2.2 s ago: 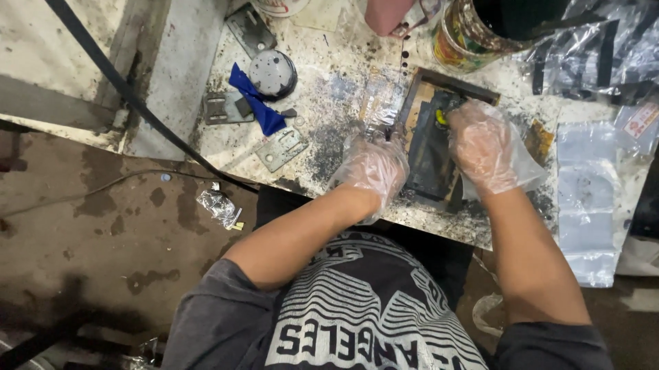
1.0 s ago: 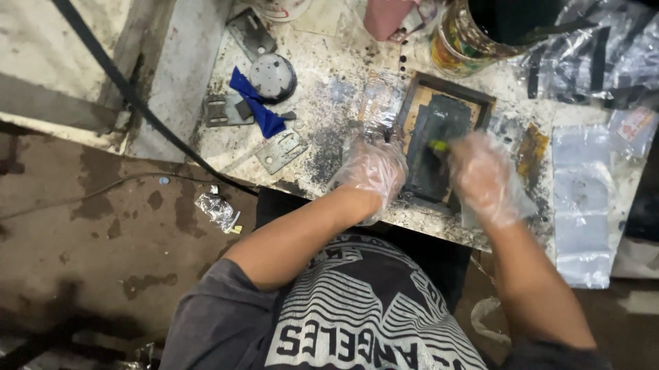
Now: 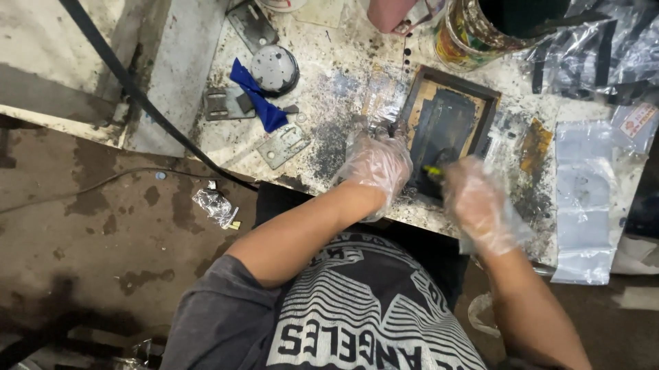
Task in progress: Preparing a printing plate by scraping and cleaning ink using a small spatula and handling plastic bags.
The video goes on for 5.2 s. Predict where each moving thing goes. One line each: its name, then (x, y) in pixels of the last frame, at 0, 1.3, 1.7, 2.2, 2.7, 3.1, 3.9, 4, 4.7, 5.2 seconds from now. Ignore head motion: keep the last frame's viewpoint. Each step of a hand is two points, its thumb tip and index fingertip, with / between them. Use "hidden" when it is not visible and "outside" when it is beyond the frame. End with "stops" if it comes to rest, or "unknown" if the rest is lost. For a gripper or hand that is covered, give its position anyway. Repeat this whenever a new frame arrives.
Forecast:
wooden screen printing frame: (446, 137) (445, 134) (447, 130) (444, 136) (447, 133) (445, 133) (448, 145) (446, 143) (432, 138) (433, 138)
small yellow squeegee: (433, 171) (444, 115) (427, 169) (451, 110) (425, 171) (423, 182) (423, 188) stops
clear plastic bag with black stripes: (386, 99) (386, 99) (386, 99) (386, 99) (386, 99) (386, 99) (386, 99) (386, 99) (491, 150) (495, 151)
left hand: (388, 168)/(391, 146) (383, 168)/(386, 152) (382, 165)/(387, 144) (383, 168)/(389, 145) (385, 168)/(390, 145) (383, 171)/(389, 144) (388, 172)/(384, 160) (383, 161)/(378, 158) (390, 166)/(377, 167) (387, 165)/(376, 166)
right hand: (446, 182)/(447, 177) (451, 129)/(453, 122) (442, 176)/(444, 169) (461, 127)/(463, 120) (444, 186)/(446, 178) (431, 202)/(436, 190) (468, 229)/(470, 218) (502, 221)/(501, 213) (487, 194)/(509, 176) (485, 194)/(509, 183)

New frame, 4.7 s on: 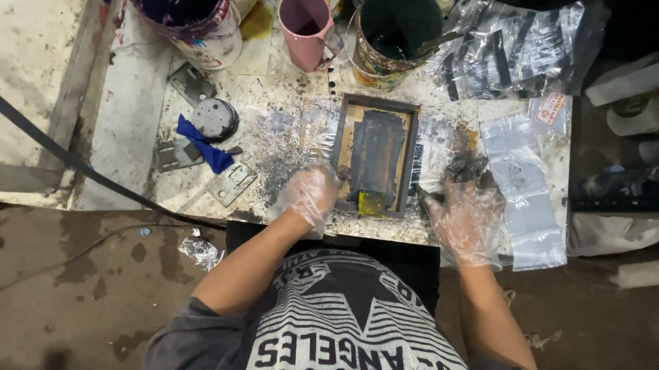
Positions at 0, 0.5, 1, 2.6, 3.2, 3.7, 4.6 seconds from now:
wooden screen printing frame: (376, 156) (377, 156) (377, 153) (329, 150) (333, 149) (334, 149) (301, 137)
clear plastic bag with black stripes: (424, 159) (427, 159) (429, 155) (393, 162) stops
left hand: (343, 188)/(332, 190) (339, 188)/(331, 190) (333, 183)/(324, 187) (274, 186)/(266, 167) (273, 181)/(262, 173) (286, 179)/(274, 185) (254, 179)/(241, 170)
right hand: (425, 199)/(444, 180) (423, 200)/(446, 186) (425, 200)/(443, 187) (424, 203)/(441, 192) (447, 187)/(453, 192) (460, 178)/(462, 186) (464, 192)/(477, 188)

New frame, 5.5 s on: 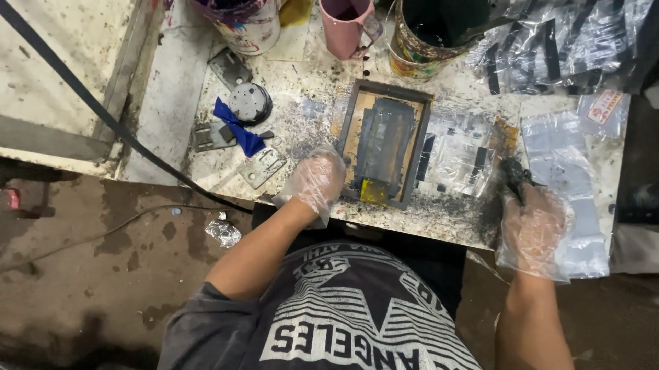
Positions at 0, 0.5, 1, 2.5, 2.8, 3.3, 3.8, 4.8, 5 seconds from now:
wooden screen printing frame: (384, 144) (384, 143) (386, 142) (397, 140) (399, 139) (395, 140) stops
small yellow squeegee: (374, 191) (374, 191) (374, 191) (397, 126) (392, 128) (387, 157) (383, 152) (383, 179) (390, 173)
left hand: (321, 156)/(315, 146) (319, 167)/(318, 156) (348, 176)/(334, 174) (352, 191)/(353, 163) (351, 188)/(353, 160) (348, 192)/(347, 158) (346, 196)/(344, 158) (346, 193)/(343, 153) (348, 192)/(345, 152)
right hand: (513, 191)/(524, 186) (546, 179)/(547, 191) (430, 203)/(435, 186) (414, 134)/(413, 127) (408, 136)/(409, 140) (403, 162)/(401, 162) (398, 160)/(396, 158) (402, 187)/(400, 184) (413, 171)/(413, 167)

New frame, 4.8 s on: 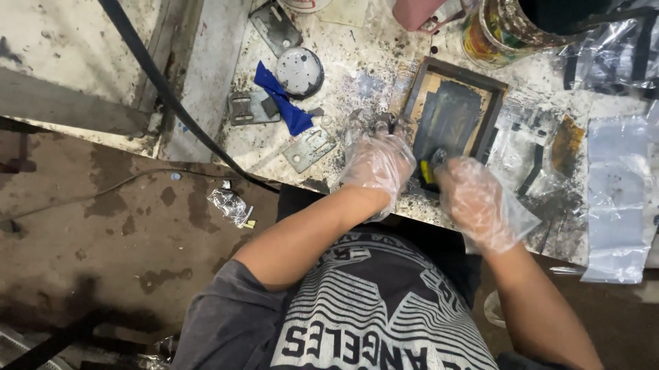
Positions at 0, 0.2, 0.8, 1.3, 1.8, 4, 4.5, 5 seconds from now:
small yellow squeegee: (426, 172) (433, 166) (431, 178) (446, 110) (448, 122) (452, 102) (442, 107) (421, 185)
right hand: (447, 183)/(444, 179) (459, 167)/(459, 163) (460, 178)/(461, 178) (449, 129)/(450, 137) (456, 143)/(461, 139) (470, 112)/(476, 113) (438, 135)/(443, 132) (425, 200)/(428, 191)

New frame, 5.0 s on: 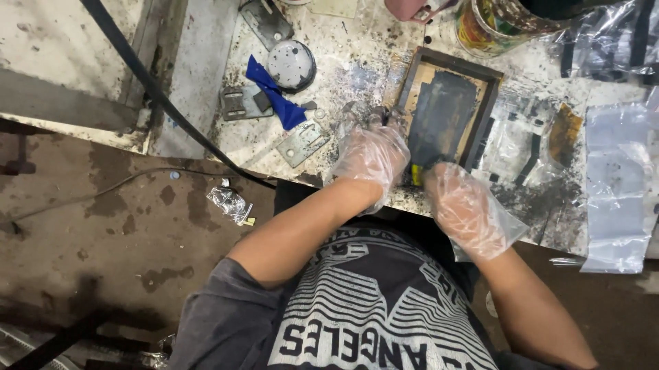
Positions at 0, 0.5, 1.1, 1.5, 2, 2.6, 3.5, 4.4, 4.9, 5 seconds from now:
wooden screen printing frame: (445, 120) (441, 128) (424, 125) (428, 127) (422, 126) (417, 119) (320, 84) stops
small yellow squeegee: (417, 176) (325, 145) stops
left hand: (387, 177)/(387, 134) (395, 155)/(384, 140) (392, 146)/(373, 147) (384, 147)/(370, 149) (374, 141)/(364, 147) (355, 133)/(352, 151) (286, 104)/(268, 122) (383, 128)/(360, 96) (419, 170)/(404, 141) (424, 174)/(414, 150)
right hand: (422, 191)/(425, 182) (428, 214)/(443, 180) (559, 198)/(565, 184) (540, 204)/(543, 190) (537, 208)/(541, 195) (540, 200)/(548, 192) (579, 197)/(571, 202) (561, 184)/(569, 184) (590, 177)/(589, 177) (597, 174)/(604, 171)

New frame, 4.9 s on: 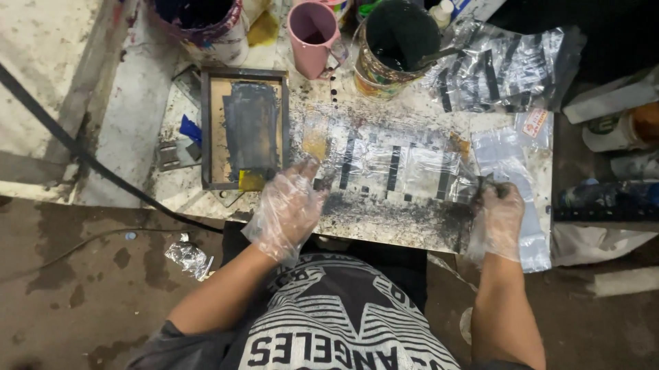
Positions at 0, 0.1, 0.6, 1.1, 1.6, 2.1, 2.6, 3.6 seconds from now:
clear plastic bag with black stripes: (396, 166) (397, 169) (400, 161) (396, 158) (432, 163) (482, 183) (523, 186) (578, 143)
left hand: (331, 191)/(315, 168) (335, 194)/(326, 176) (323, 189)/(332, 180) (359, 204)/(360, 191) (382, 207)/(377, 208) (404, 180)/(415, 194) (428, 171)/(433, 173) (450, 154)/(456, 157)
right hand: (479, 185)/(481, 186) (482, 183)/(488, 180) (504, 140)/(517, 128) (509, 123)/(528, 117) (533, 121)/(546, 114) (588, 118)/(608, 109) (634, 130)/(620, 126) (657, 128)/outside

